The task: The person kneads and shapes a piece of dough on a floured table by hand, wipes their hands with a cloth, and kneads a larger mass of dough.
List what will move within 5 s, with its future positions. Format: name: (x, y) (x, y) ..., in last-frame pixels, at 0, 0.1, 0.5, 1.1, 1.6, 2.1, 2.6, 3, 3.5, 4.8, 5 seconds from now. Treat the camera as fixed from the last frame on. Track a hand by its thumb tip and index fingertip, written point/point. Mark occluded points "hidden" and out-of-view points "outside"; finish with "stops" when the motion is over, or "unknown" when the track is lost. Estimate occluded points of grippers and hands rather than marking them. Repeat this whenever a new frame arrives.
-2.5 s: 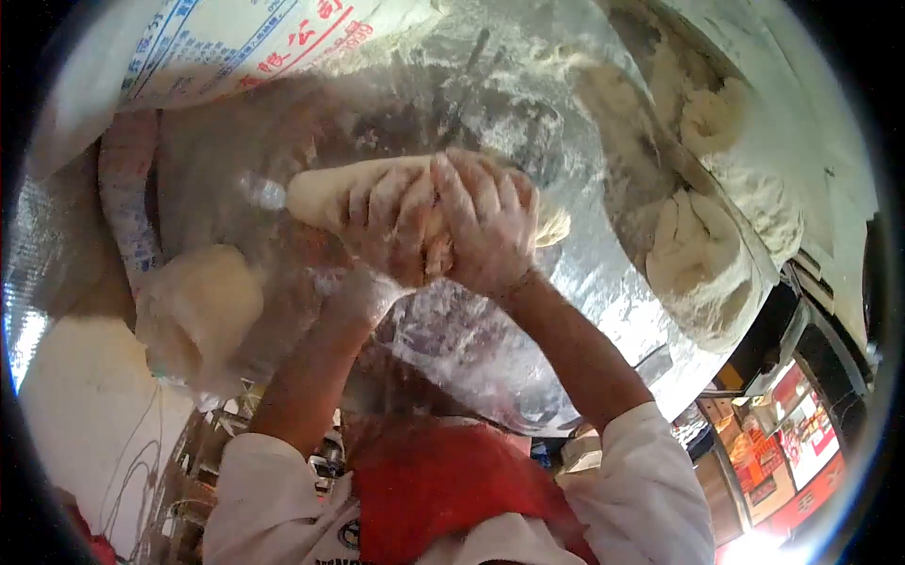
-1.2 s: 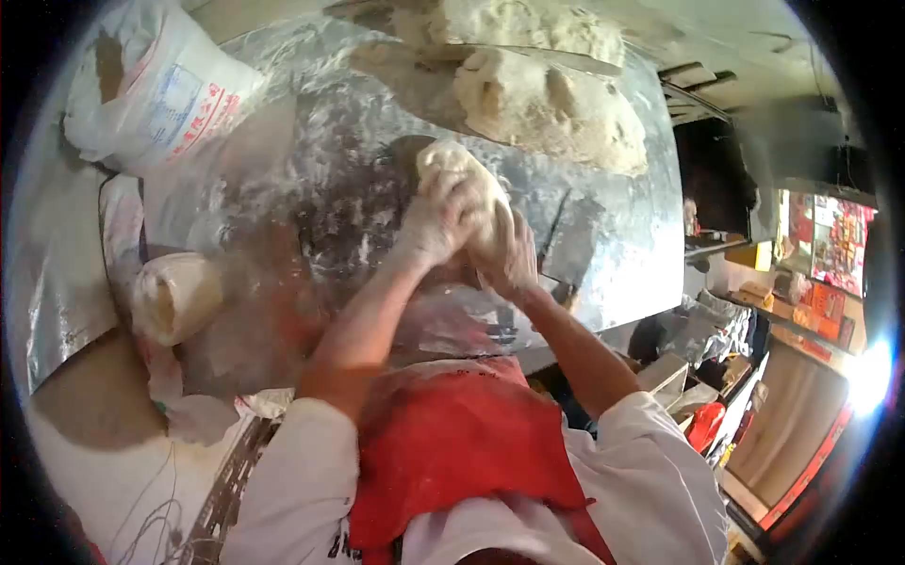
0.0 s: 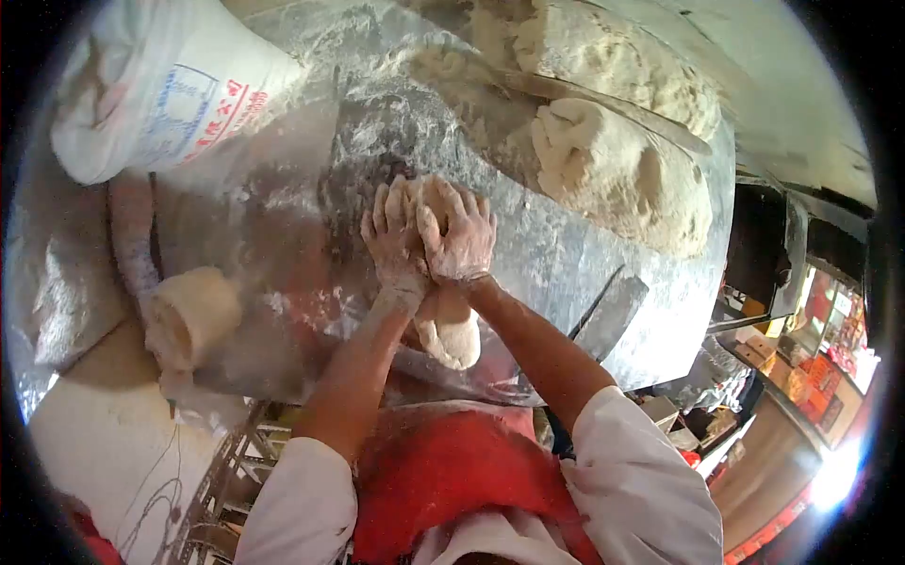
small oval piece of dough: (440, 275) (441, 264) (456, 308) (431, 228) (431, 292) (411, 227) (412, 229) (403, 245) (389, 277) hidden hidden
left hand: (429, 222)/(416, 188) (423, 196)/(415, 163) (462, 275)/(441, 239) (434, 200)/(414, 165) (455, 302)/(440, 273) (433, 161)/(415, 146) (435, 211)/(419, 182) (427, 216)/(409, 186) (420, 303)/(395, 243) (365, 414)/(356, 367) (359, 411)/(349, 360)
right hand: (424, 209)/(444, 175) (424, 188)/(437, 157) (456, 353)/(462, 327) (442, 213)/(450, 160) (443, 309)/(440, 268) (424, 228)/(441, 168) (428, 240)/(429, 177) (427, 303)/(426, 239) (408, 327)/(427, 260) outside/(505, 529) outside/(505, 531)

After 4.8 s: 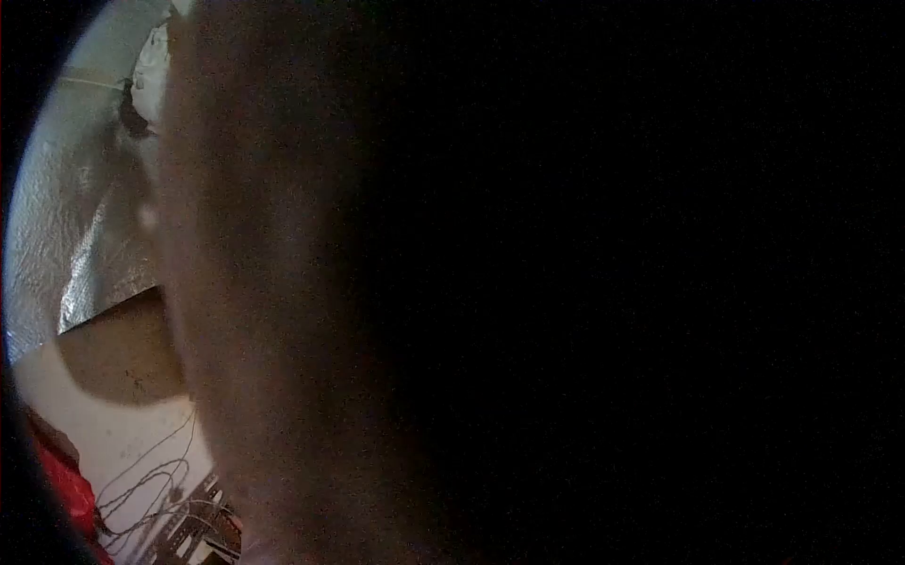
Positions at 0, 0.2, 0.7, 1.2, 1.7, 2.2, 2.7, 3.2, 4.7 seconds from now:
beige plastic jug: (230, 275) (230, 275) (230, 275) (230, 275) (256, 308) (394, 426) (373, 556) outside hidden
left hand: (379, 319)/(375, 285) (374, 312)/(370, 276) (358, 295)/(355, 261) (272, 294)/(240, 281) (274, 351)/(253, 340) (420, 461)/(405, 453) outside outside (414, 506)/(411, 494)
right hand: (473, 351)/(479, 245) (477, 344)/(479, 245) (452, 311)/(444, 223) (521, 265)/(526, 248) (577, 343)/(600, 313) (603, 335)/(610, 317) (604, 318)/(613, 303) (588, 307)/(595, 290) (657, 362)/(659, 365)

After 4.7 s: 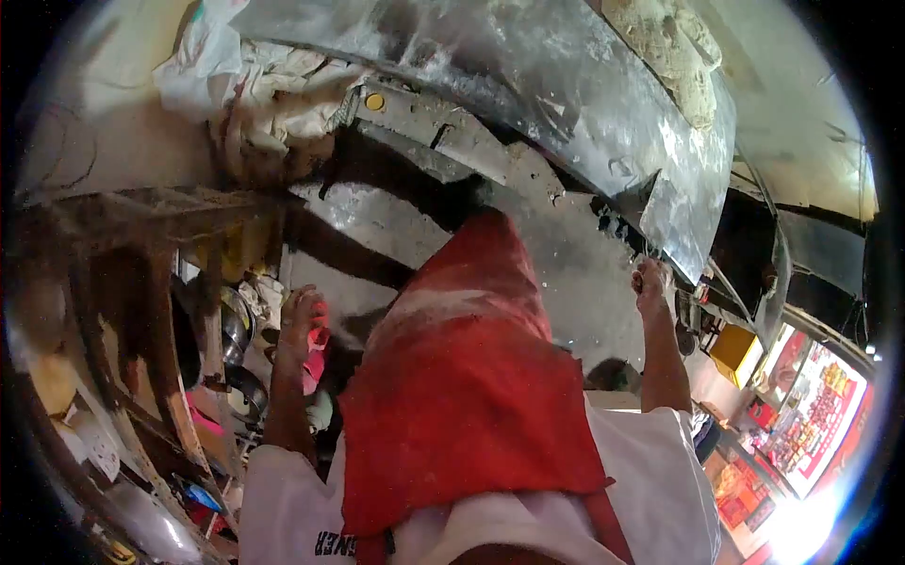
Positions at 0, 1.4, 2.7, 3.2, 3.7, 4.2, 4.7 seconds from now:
metal cleaver: (659, 209) (659, 209) (659, 209) (653, 193) (553, 98) (629, 150) (581, 125)
left hand: (306, 295)/(309, 284) (410, 51)/(420, 67) (509, 130)/(550, 107) (533, 117)/(560, 104) (425, 8)/outside (361, 11)/outside (321, 35)/(305, 16)
right hand: (647, 258)/(648, 262) (578, 109)/(548, 118) (647, 177)/(660, 192) (656, 189)/(654, 196) (567, 102)/(575, 109) (618, 142)/(619, 153) (575, 108)/(581, 116)

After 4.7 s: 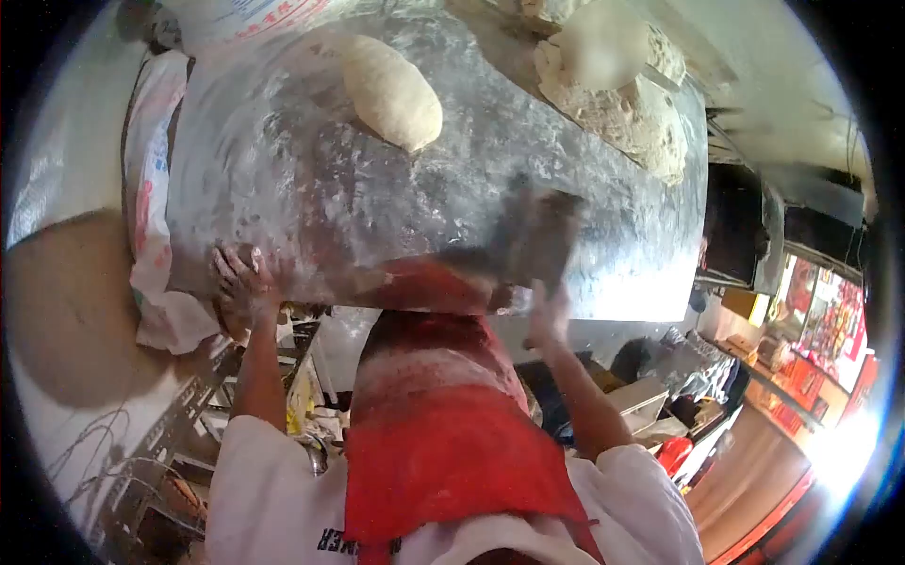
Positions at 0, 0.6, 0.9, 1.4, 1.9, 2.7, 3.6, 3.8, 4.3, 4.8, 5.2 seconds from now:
small oval piece of dough: (392, 93) (392, 93) (392, 93) (392, 93) (392, 93) (392, 93) (382, 93) (361, 88) (290, 95) stops
large block of dough: (615, 110) (615, 110) (615, 110) (615, 110) (615, 110) (615, 110) (615, 110) (615, 110) (610, 110) (614, 130) (534, 151)
metal cleaver: (546, 240) (374, 240) (347, 311) (298, 264) (284, 151) (325, 111) (664, 221) stops
left hand: (262, 259)/(234, 246) (195, 245)/(178, 242) (189, 249)/(174, 245) (186, 269)/(181, 261) (180, 265)/(177, 259) (179, 260)/(165, 255) (407, 115)/(409, 95) (390, 107)/(389, 86) (331, 138)/(310, 122) (559, 143)/(549, 146) (506, 135)/(503, 141)
right hand: (536, 277)/(543, 269) (445, 257)/(431, 240) (410, 307)/(387, 296) (358, 242)/(330, 227) (324, 176)/(313, 159) (348, 157)/(355, 151) (673, 230)/(673, 232) (698, 158)/(696, 159) (671, 112)/(657, 111) (662, 203)/(651, 186) (538, 279)/(527, 250)

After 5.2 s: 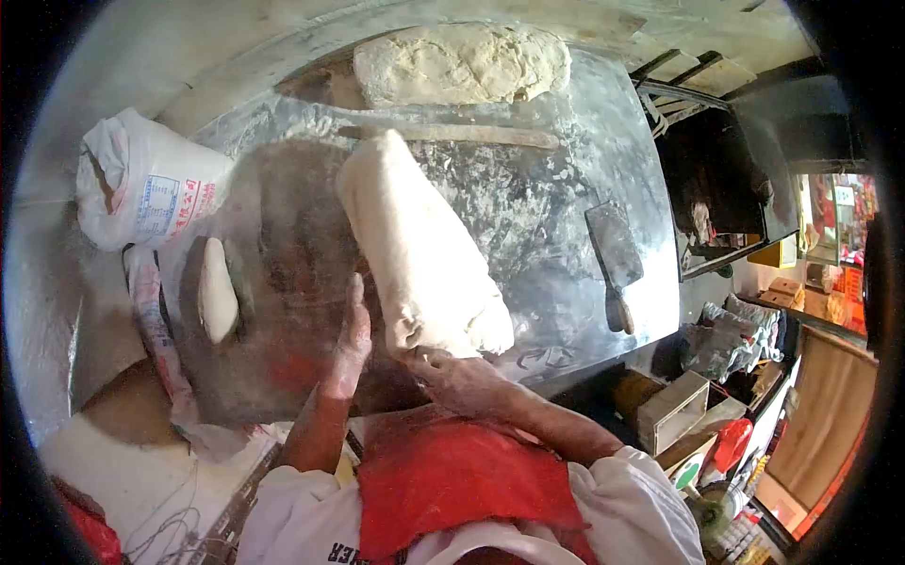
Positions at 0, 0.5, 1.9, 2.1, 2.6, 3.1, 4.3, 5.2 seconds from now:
large block of dough: (421, 249) (377, 256) (338, 245) stops
metal cleaver: (615, 247) (615, 247) (615, 247) (612, 237) (658, 215) (432, 188) (567, 314) (465, 356)
left hand: (354, 278)/(374, 265) (339, 319)/(314, 269) (325, 206)/(307, 172) (329, 203)/(310, 167) (349, 232)/(317, 193) (344, 226)/(310, 191) (340, 228)/(311, 190) (344, 276)/(323, 235)
right hand: (434, 386)/(418, 363) (391, 271)/(411, 232) (582, 171)/(596, 147) (610, 274)/(626, 251) (662, 245)/(670, 245) (459, 222)/(461, 220) (556, 354)/(546, 347) (482, 403)/(485, 388)

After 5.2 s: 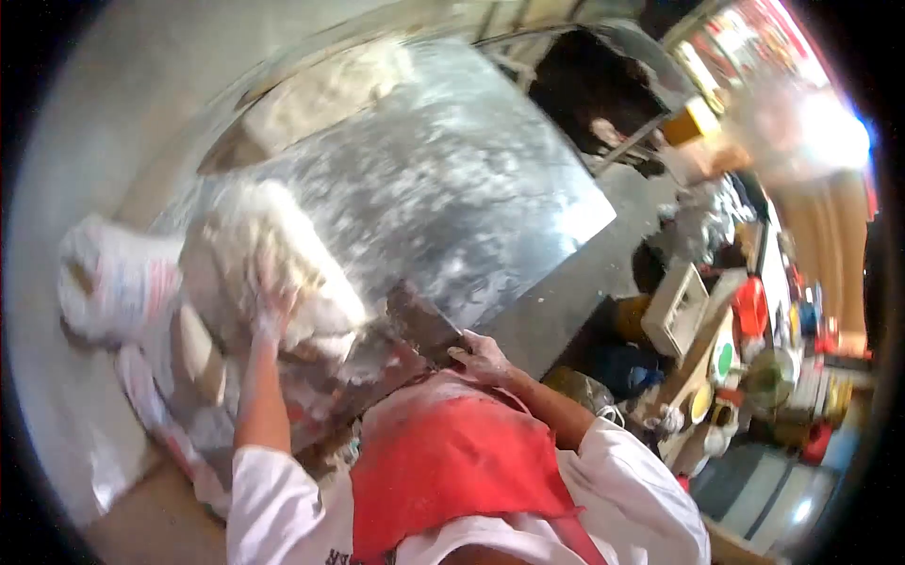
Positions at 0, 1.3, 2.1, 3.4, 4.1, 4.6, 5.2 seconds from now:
metal cleaver: (424, 322) (479, 135) stops
left hand: (289, 285)/(262, 256) (287, 284)/(260, 257) (289, 319)/(261, 313) (328, 275)/(311, 245) (315, 274)/(300, 244) (507, 297)/(509, 272) (609, 277)/(610, 269)
right hand: (452, 350)/(452, 338) (470, 329)/(477, 306) (326, 316)/(344, 285) (479, 485)/(481, 487) (510, 463)/(510, 463) (560, 433)/(557, 435) (565, 413)/(559, 419)

